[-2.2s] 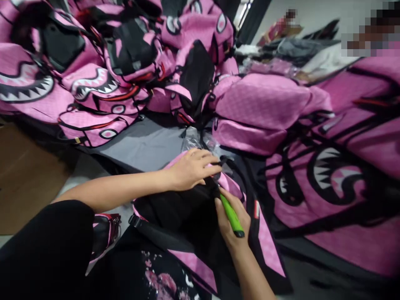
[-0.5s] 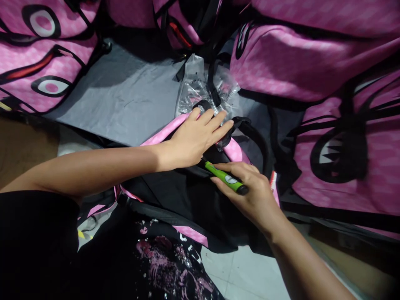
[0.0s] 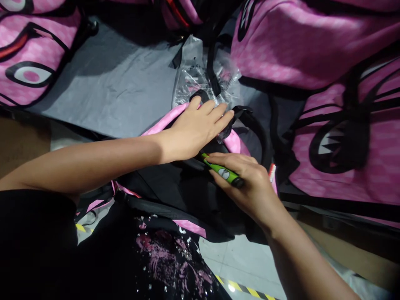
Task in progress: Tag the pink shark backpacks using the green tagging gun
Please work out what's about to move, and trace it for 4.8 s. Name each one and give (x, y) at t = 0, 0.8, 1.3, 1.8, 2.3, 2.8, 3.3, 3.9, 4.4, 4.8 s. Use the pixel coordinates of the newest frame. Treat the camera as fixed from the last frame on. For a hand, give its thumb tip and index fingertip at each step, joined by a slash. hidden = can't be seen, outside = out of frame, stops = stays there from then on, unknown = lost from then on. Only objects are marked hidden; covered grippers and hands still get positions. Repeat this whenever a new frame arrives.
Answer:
green tagging tool: (223, 170) (222, 175) (217, 171) (217, 171) (199, 176) (205, 180) (183, 168) (182, 162) (183, 163) (185, 164)
pink and black shark backpack: (195, 182) (196, 180) (194, 178) (196, 181) (204, 196) (210, 199) (212, 192) (208, 183) stops
left hand: (207, 147)/(240, 112) (205, 137)/(234, 112) (207, 132)/(232, 113) (205, 130)/(232, 112) (171, 152)/(218, 110) (164, 139)/(205, 101) (163, 135)/(200, 104) (162, 131)/(198, 105) stops
right hand: (215, 171)/(206, 162) (207, 165)/(209, 162) (205, 163)/(207, 161) (206, 164)/(206, 160) (190, 171)/(191, 166) (194, 176)/(194, 170) (174, 164)/(173, 156) (174, 161)/(173, 154) (173, 160)/(174, 152) (175, 158)/(177, 151)

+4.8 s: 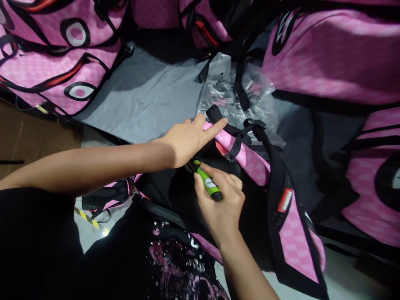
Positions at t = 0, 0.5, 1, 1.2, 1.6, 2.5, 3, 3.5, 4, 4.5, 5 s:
green tagging tool: (208, 181) (211, 181) (205, 179) (211, 181) (212, 178) (212, 177) (266, 151) (271, 168) (280, 201) (307, 293) (225, 240)
pink and black shark backpack: (231, 207) (231, 207) (227, 205) (228, 206) (230, 204) (221, 205) (217, 211) (215, 203) (212, 210) (200, 229) (188, 246)
pink and black tag: hidden hidden hidden hidden hidden hidden hidden hidden hidden (250, 203) (185, 202)
left hand: (185, 144)/(225, 120) (186, 144)/(225, 120) (187, 142)/(224, 120) (186, 143)/(225, 119) (187, 141)/(225, 119) (184, 143)/(218, 122) (163, 158)/(183, 141) (164, 154)/(185, 137) (161, 153)/(188, 132) (184, 165)/(201, 129) (178, 197)/(176, 194)
right hand: (198, 173)/(200, 166) (200, 173)/(202, 166) (197, 173)/(198, 165) (197, 172)/(198, 165) (197, 174)/(198, 166) (204, 178)/(201, 173) (269, 154)/(254, 141) unknown

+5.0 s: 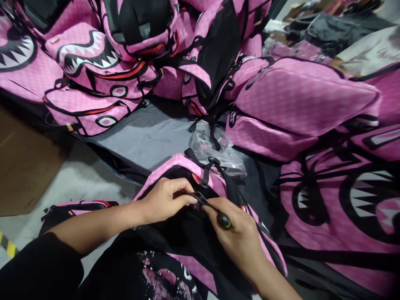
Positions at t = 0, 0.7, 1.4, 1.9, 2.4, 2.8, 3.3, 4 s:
green tagging tool: (222, 219) (193, 204) (177, 195) (170, 183) (171, 181) (165, 183) (173, 186) (172, 194)
pink and black shark backpack: (200, 229) (191, 218) (198, 198) (199, 225) (195, 221) (195, 215) (197, 215) (194, 214)
left hand: (192, 197)/(190, 196) (161, 189)/(158, 171) unknown
right hand: (211, 205)/(206, 204) (195, 200)/(184, 196) (183, 189)/(180, 191) (171, 190)/(165, 183) (170, 180)/(171, 185) (168, 184)/(168, 182) (171, 186)/(172, 184) (171, 184)/(168, 187)

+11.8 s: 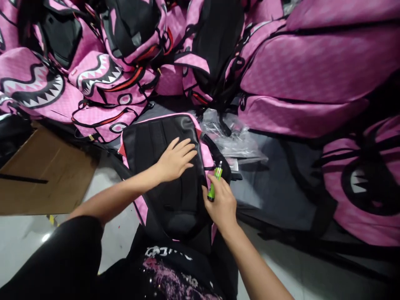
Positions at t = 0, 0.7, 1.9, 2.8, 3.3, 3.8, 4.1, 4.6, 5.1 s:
green tagging tool: (215, 182) (216, 194) (220, 165) (225, 169) (222, 175) (214, 153) (213, 153) (221, 161) (227, 175)
pink and black shark backpack: (170, 179) (166, 175) (169, 160) (169, 159) (169, 161) (168, 159) (168, 156) (170, 156) (169, 161)
left hand: (186, 166)/(189, 155) (177, 164)/(174, 151) (196, 164)/(199, 170) (197, 160)/(198, 168) (198, 163)/(196, 168) (196, 161)/(197, 166) (195, 160)/(200, 167) (196, 161)/(199, 168) (197, 162)/(195, 167)
right hand: (205, 187)/(205, 176) (207, 194)/(207, 183) (204, 163)/(209, 168) (206, 166)/(210, 170) (208, 171)/(211, 169) (198, 159)/(207, 166) (198, 159)/(205, 166) (204, 162)/(208, 166) (210, 173)/(212, 168)

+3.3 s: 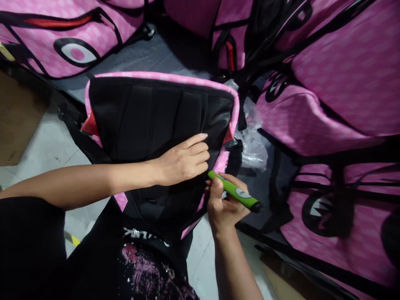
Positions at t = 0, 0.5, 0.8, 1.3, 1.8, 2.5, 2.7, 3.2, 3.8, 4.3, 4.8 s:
green tagging tool: (234, 191) (232, 156) (232, 156) (239, 171) (240, 192) (229, 203) (242, 260) (231, 255) (232, 244) (240, 231) (237, 223)
pink and black shark backpack: (162, 146) (160, 142) (162, 138) (165, 137) (161, 144) (159, 160) (157, 192) (201, 287) (215, 247) (208, 226) (206, 220)
left hand: (205, 163)/(197, 166) (203, 160)/(199, 163) (204, 159)/(200, 163) (203, 159)/(198, 164) (203, 160)/(196, 163) (185, 156)/(189, 140) (201, 195)/(196, 170) (218, 201)/(233, 194) (210, 195)/(274, 184) (216, 184)/(262, 178) (216, 180)/(259, 171)
right hand: (215, 178)/(218, 175) (208, 158)/(212, 167) (207, 157)/(210, 166) (214, 164)/(215, 168) (216, 179)/(219, 173) (209, 190)/(215, 180) (219, 229)/(242, 230) (221, 234)/(220, 228) (215, 230)/(222, 224) (226, 224)/(229, 209) (224, 214)/(220, 202)

